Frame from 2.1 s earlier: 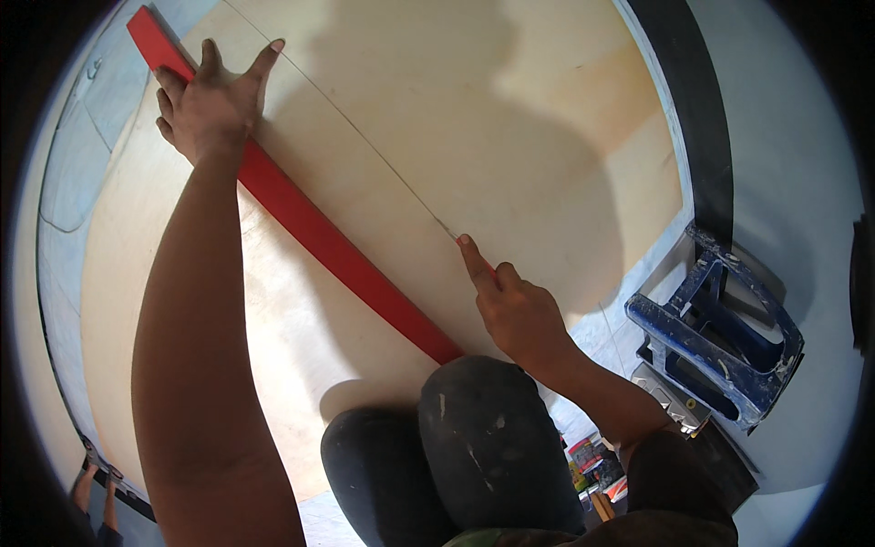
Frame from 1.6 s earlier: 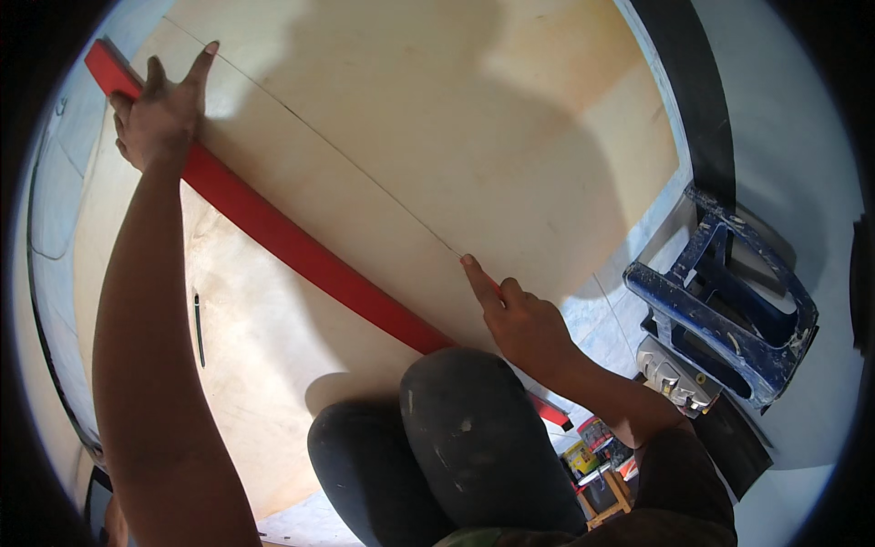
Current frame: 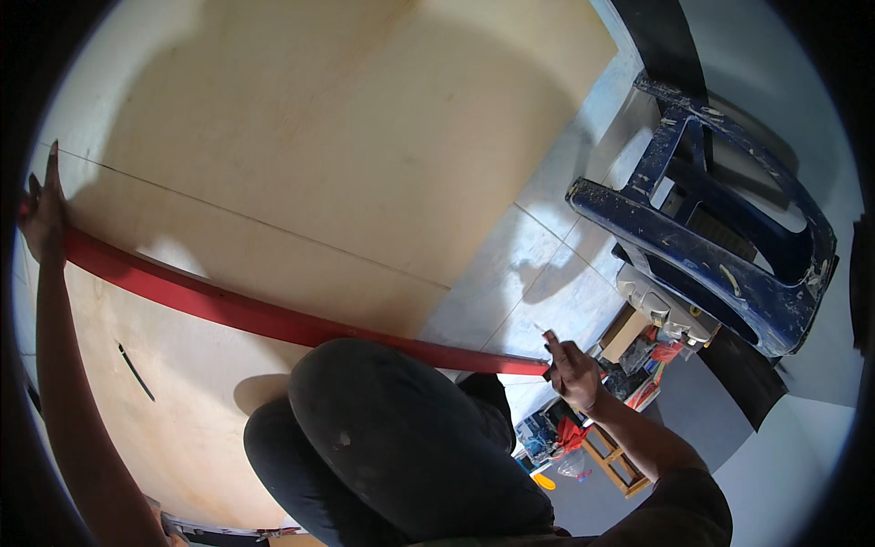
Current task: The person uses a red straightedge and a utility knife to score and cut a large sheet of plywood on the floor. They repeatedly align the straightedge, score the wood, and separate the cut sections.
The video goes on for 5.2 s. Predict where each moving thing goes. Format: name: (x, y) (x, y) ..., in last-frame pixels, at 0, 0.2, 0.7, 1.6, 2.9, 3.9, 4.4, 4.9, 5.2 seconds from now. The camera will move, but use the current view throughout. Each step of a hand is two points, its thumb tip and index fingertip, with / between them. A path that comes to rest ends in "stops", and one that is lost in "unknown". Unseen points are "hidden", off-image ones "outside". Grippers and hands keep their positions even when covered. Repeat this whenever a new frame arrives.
red utility knife: (552, 342) (547, 257) (556, 215) stops
small cut plywood panel: (349, 109) (349, 109) (349, 109) (280, 3) hidden hidden hidden hidden hidden
right hand: (551, 353)/(546, 324) (546, 284)/(558, 248) (484, 14)/outside unknown

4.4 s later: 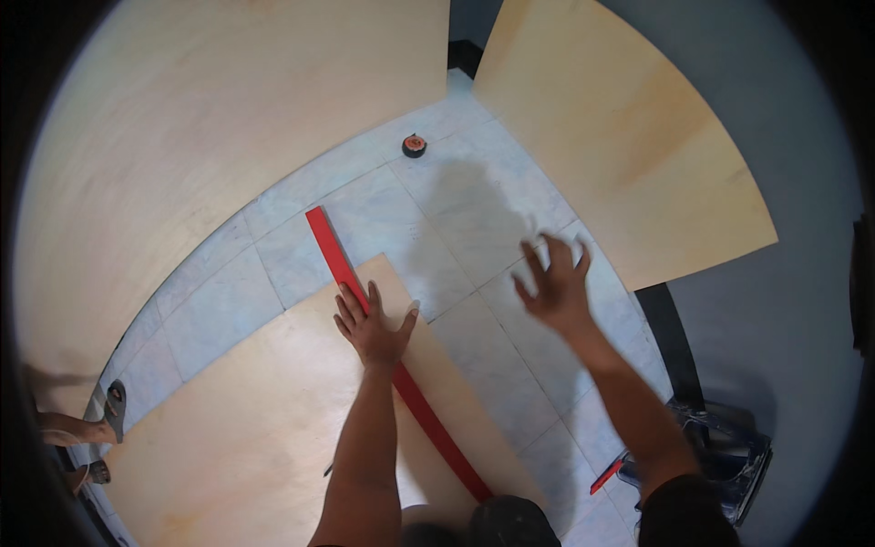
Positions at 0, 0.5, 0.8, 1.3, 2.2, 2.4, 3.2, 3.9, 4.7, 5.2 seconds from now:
long red straightedge: (421, 410) (421, 410) (421, 410) (421, 410) (421, 410) (421, 410) (466, 481) (430, 476) stops
black pencil: (328, 469) (328, 469) (328, 469) (328, 469) (328, 469) (328, 469) (345, 450) outside hidden hidden
left hand: (414, 313)/(369, 282) (370, 507)/(326, 480) outside/(378, 546) (216, 520)/(206, 477) outside (333, 510)/(302, 491) (334, 453)/(329, 449) outside unknown
right hand: (518, 279)/(527, 242) (549, 520)/(562, 515) (574, 521)/(582, 515) (695, 492)/(694, 481) (574, 545)/(581, 533) outside/(554, 542) outside/(520, 528) outside outside outside

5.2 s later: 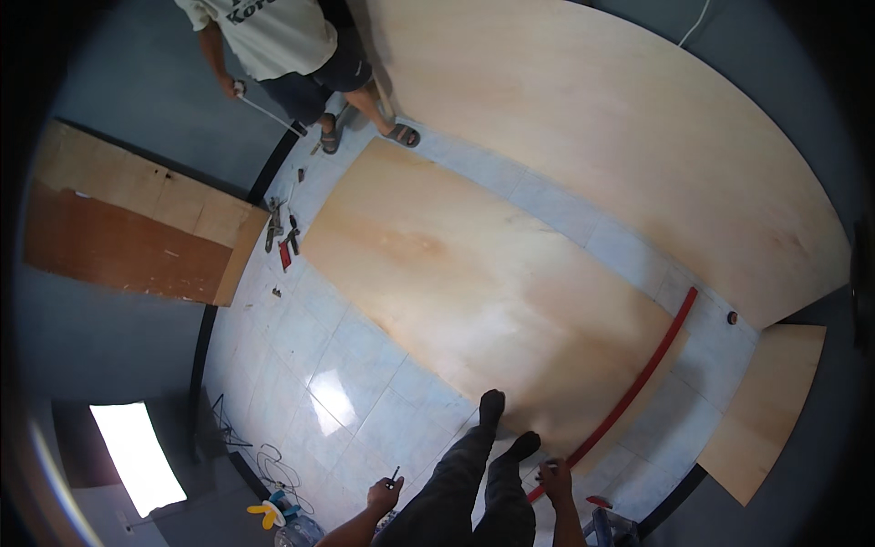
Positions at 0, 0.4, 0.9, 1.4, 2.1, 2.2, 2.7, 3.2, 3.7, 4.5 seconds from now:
long plywood sheet: (479, 294) (479, 294) (479, 294) (459, 279) (452, 297) (450, 298) (467, 287) stops
black pencil: (394, 477) (366, 486) (355, 386) (392, 290) (384, 290) (380, 290) (369, 282) hidden hidden (552, 214)
left hand: (403, 478)/(393, 486) (372, 483)/(366, 492) (363, 394)/(350, 395) (400, 315)/(380, 291) (393, 312)/(374, 294) (389, 314)/(371, 294) (379, 305)/(362, 281) (443, 421)/(426, 403) (433, 392)/(411, 393) (568, 230)/(548, 218)
right hand: (540, 464)/(545, 465) (570, 505)/(579, 504) (461, 386)/(479, 378) (497, 339)/(535, 341) (480, 319)/(520, 324) (473, 317)/(513, 322) (452, 316)/(486, 308) (533, 457)/(558, 461) (723, 160)/(752, 141) (742, 115)/(747, 105)

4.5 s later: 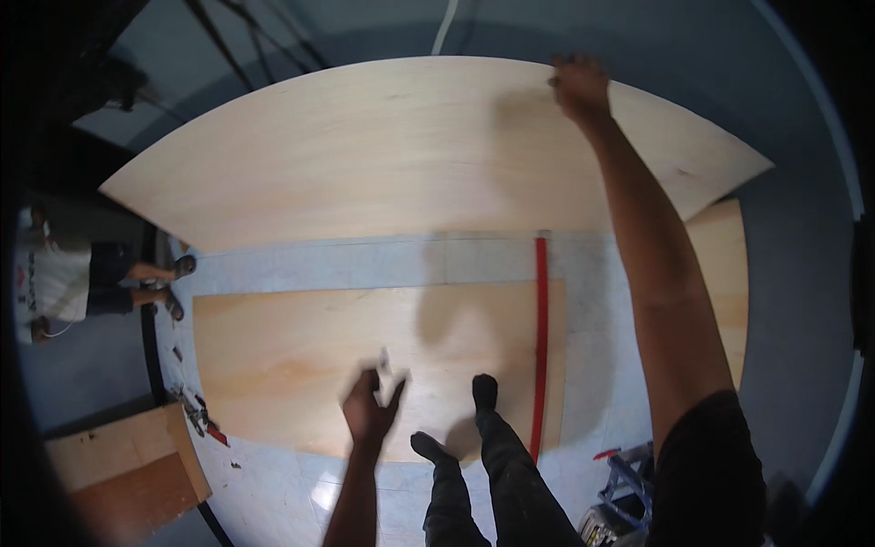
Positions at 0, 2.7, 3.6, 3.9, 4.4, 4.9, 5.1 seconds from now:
round tape measure: hidden (595, 309) (613, 170) (571, 199) (560, 199) stops
full-size plywood sheet: (417, 150) (529, 139) (588, 164) (574, 126) (601, 159) (595, 265) (546, 249)
left hand: (404, 377)/(379, 380) (343, 121)/(333, 94) (482, 311)/(483, 294) (516, 302)/(514, 293) (509, 320)/(507, 307) (484, 300)/(491, 279) (458, 279)/(455, 254)
right hand: (552, 81)/(555, 63) (585, 303)/(591, 308) (610, 187)/(609, 176) (565, 211)/(565, 198) (576, 216)/(566, 205) (708, 378)/(708, 382) (553, 423)/(576, 417)

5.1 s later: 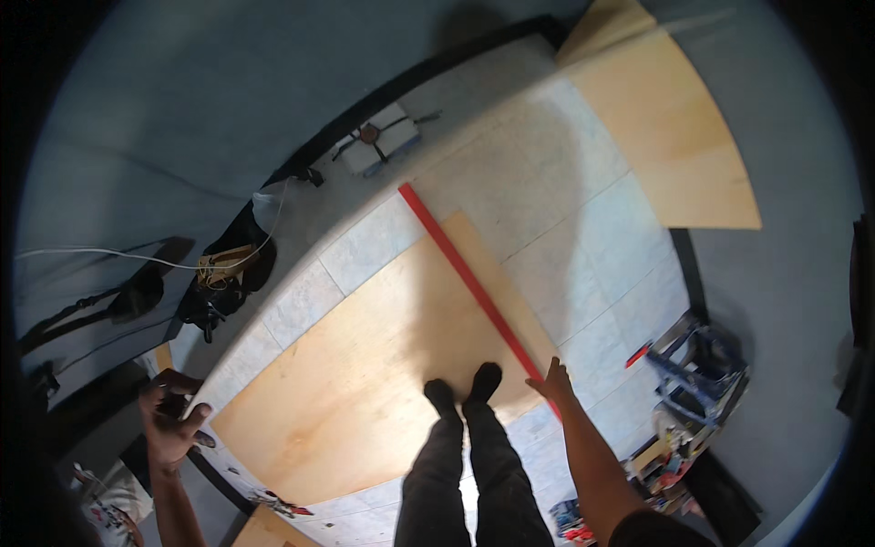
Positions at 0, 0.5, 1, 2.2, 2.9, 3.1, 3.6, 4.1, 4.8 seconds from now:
long red straightedge: (495, 317) (498, 318) (552, 371) (666, 441) (621, 437) (625, 432) (616, 418) (609, 391) (573, 316)
black pencil: hidden hidden (187, 401) (464, 408) (495, 413) (496, 414) (483, 427) (468, 442) (491, 322)
full-size plywood sheet: (321, 246) (200, 248) (320, 222) (448, 323) (462, 340) (464, 341) (482, 283) stops
left hand: (201, 409)/(181, 393) (126, 404)/(96, 368) (227, 417)/(213, 409) (449, 422)/(454, 407) (480, 424)/(482, 413) (482, 425)/(485, 413) (494, 462)/(488, 447) (480, 454)/(465, 449) (508, 347)/(474, 316)
right hand: (528, 382)/(557, 356) (509, 348)/(519, 336) (553, 409)/(560, 398) (631, 466)/(634, 465) (605, 466)/(606, 464) (607, 465)/(607, 463) (605, 467)/(608, 461) (592, 413)/(603, 407) (562, 329)/(574, 324)

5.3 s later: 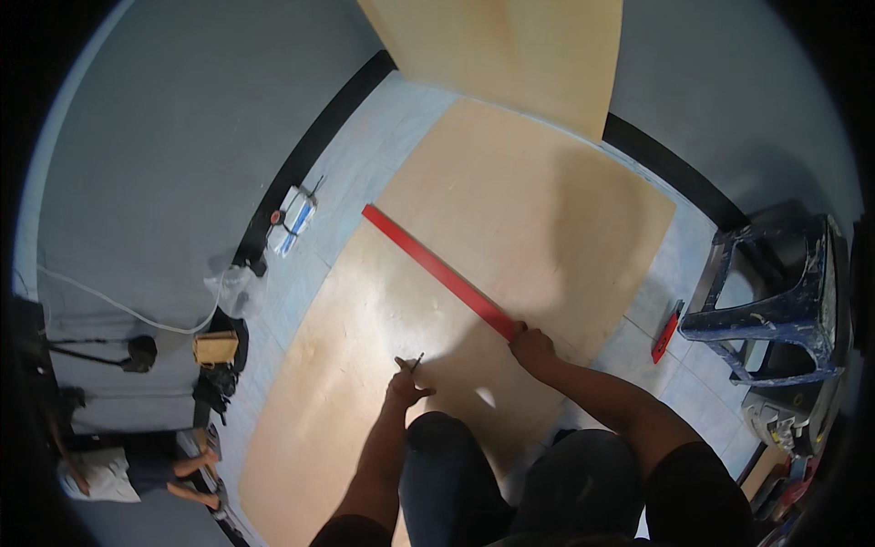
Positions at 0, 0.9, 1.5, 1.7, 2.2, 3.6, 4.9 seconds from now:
long red straightedge: (484, 309) (483, 306) (525, 338) (534, 343) (539, 340) (519, 322) (513, 317)
black pencil: (416, 364) (416, 246) (407, 248) stops
left hand: (435, 394)/(396, 355) (426, 248)/(400, 239) (416, 248)/(393, 238) (417, 243)/(392, 236) (423, 247)/(396, 237) stops
right hand: (510, 342)/(524, 326) (531, 357)/(536, 337) (613, 424)/(623, 403) (614, 424)/(623, 401) (616, 413)/(628, 390) (624, 415)/(633, 391) (569, 348)/(587, 317)

